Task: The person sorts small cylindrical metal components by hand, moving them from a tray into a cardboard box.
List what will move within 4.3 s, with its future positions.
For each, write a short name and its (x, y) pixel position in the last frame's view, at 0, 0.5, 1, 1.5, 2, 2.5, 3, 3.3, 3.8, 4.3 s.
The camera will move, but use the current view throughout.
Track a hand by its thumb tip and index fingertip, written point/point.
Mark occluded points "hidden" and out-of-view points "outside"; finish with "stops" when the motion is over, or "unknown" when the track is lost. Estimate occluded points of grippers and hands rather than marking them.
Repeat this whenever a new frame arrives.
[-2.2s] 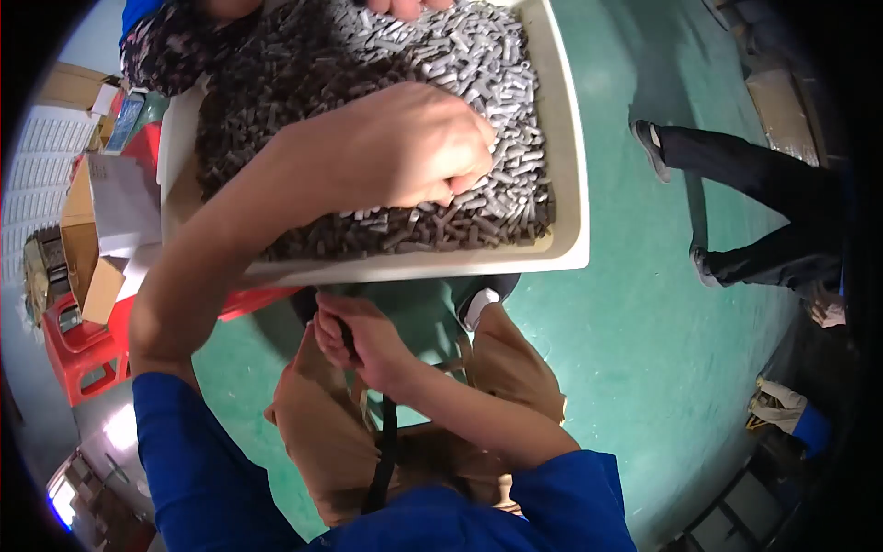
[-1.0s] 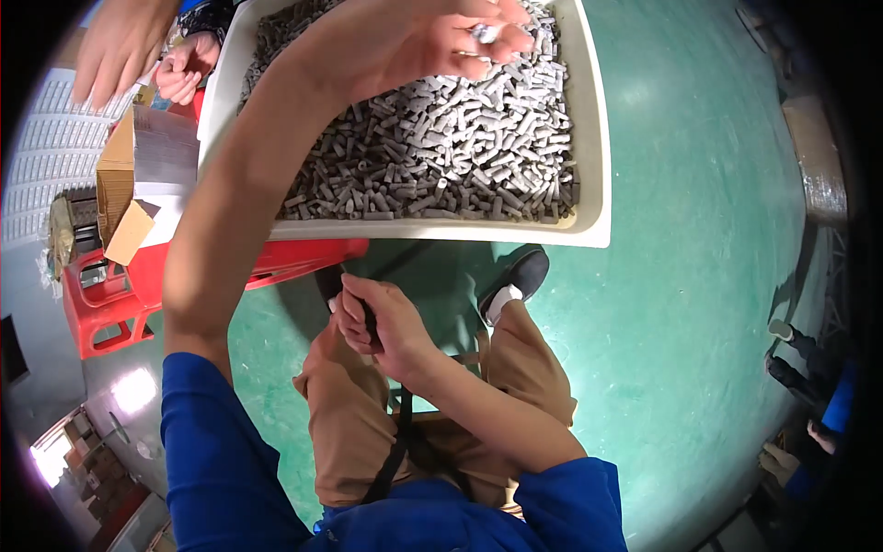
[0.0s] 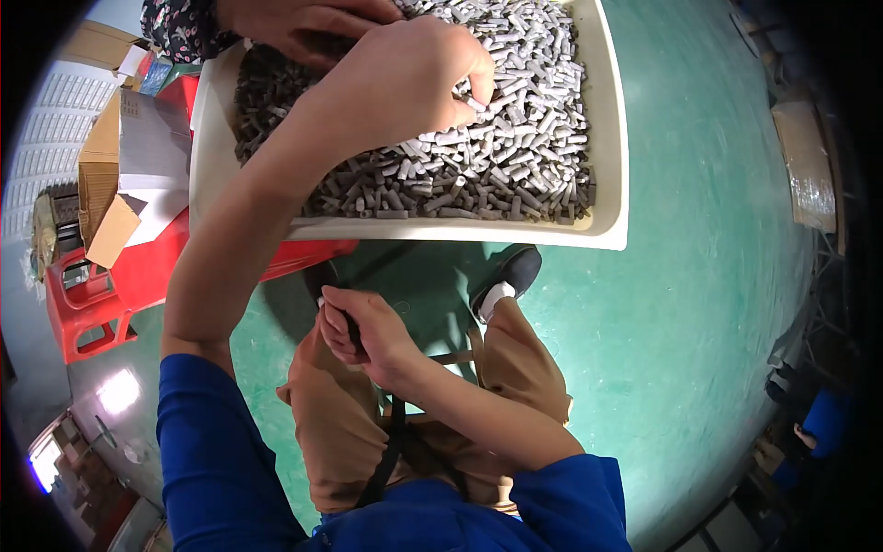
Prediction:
handful of small metal cylinders: (469, 99) (462, 45) (430, 122) (447, 101) (468, 75) (481, 97) (490, 111) (484, 114) (472, 118) (508, 138)
left hand: (468, 103)/(475, 85) (501, 26)/(527, 65) (441, 138)/(449, 123) (434, 162)/(449, 153) (522, 66)/(523, 93) (491, 102)/(500, 104) (489, 122)/(503, 109) (497, 88)/(497, 92) (481, 134)/(483, 122) (515, 152)/(526, 128)

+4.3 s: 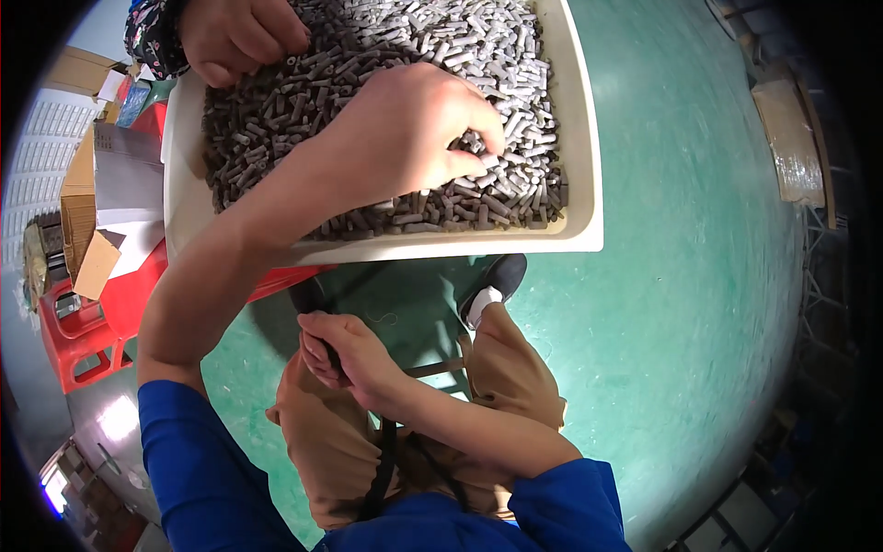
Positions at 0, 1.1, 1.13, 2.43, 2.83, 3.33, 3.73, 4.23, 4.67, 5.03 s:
handful of small metal cylinders: (472, 144) (459, 62) (479, 75) (470, 133) (458, 112) (443, 84) (459, 69) (448, 58) (439, 48) (447, 119)
left hand: (481, 158)/(489, 132) (499, 106)/(486, 113) (496, 117)/(490, 117) (472, 143)/(484, 131) (471, 152)/(482, 144) (475, 127)/(478, 119) (492, 50)/(495, 79) (488, 140)/(492, 131) (487, 38)/(490, 71) (457, 132)/(459, 121)
right hand: (306, 315)/(328, 357) (294, 314)/(317, 359) (293, 316)/(317, 361) (294, 322)/(315, 365) (291, 325)/(313, 365) (294, 322)/(316, 363) (296, 322)/(320, 365) (295, 321)/(319, 364) (298, 321)/(322, 360) (301, 316)/(326, 357)

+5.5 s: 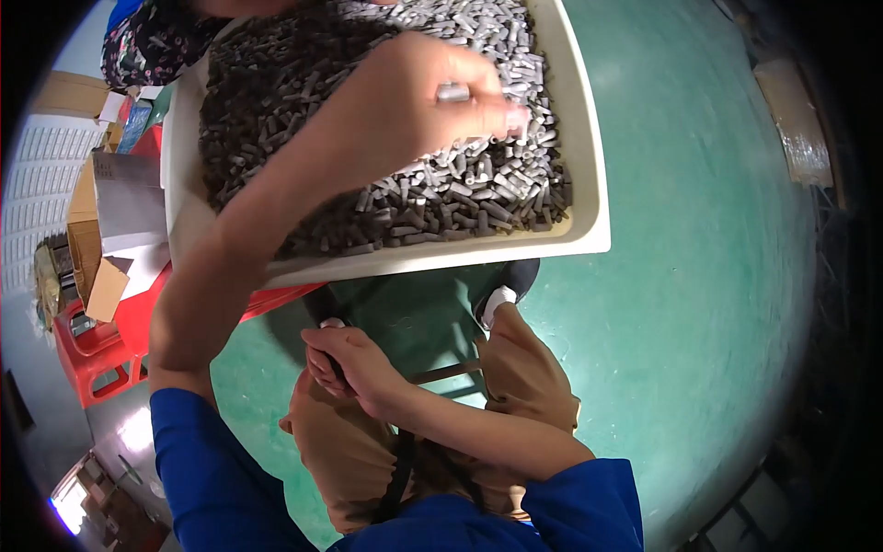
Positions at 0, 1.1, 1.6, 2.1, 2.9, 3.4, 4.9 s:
handful of small metal cylinders: (453, 92) (442, 140) (415, 109) (423, 98) (436, 79) hidden (448, 64)
left hand: (502, 109)/(481, 121) (452, 153)/(462, 135) (481, 90)/(439, 115) (483, 138)/(487, 131) (473, 58)/(467, 92) (480, 151)/(490, 138) (480, 21)/(479, 85)

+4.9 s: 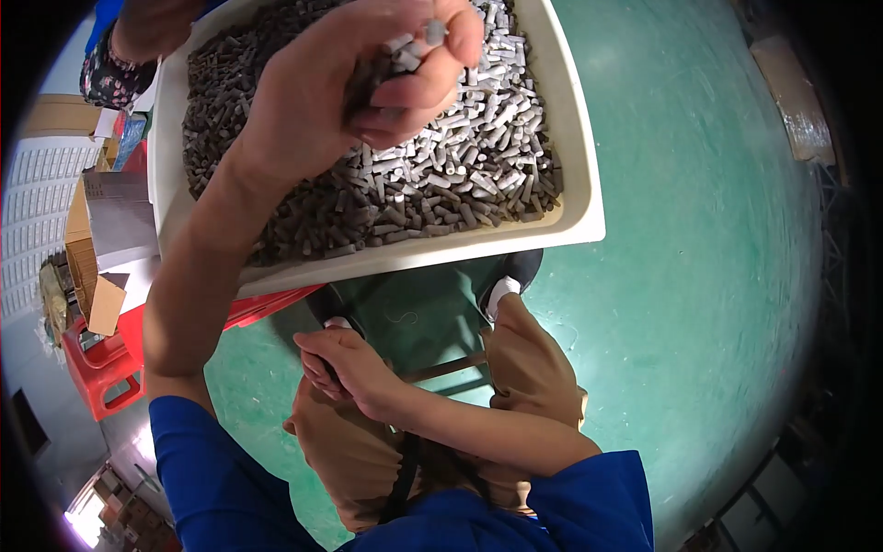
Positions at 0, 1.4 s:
handful of small metal cylinders: (408, 51) (446, 87)
left hand: (439, 1)/(445, 70) (497, 99)/(476, 116)

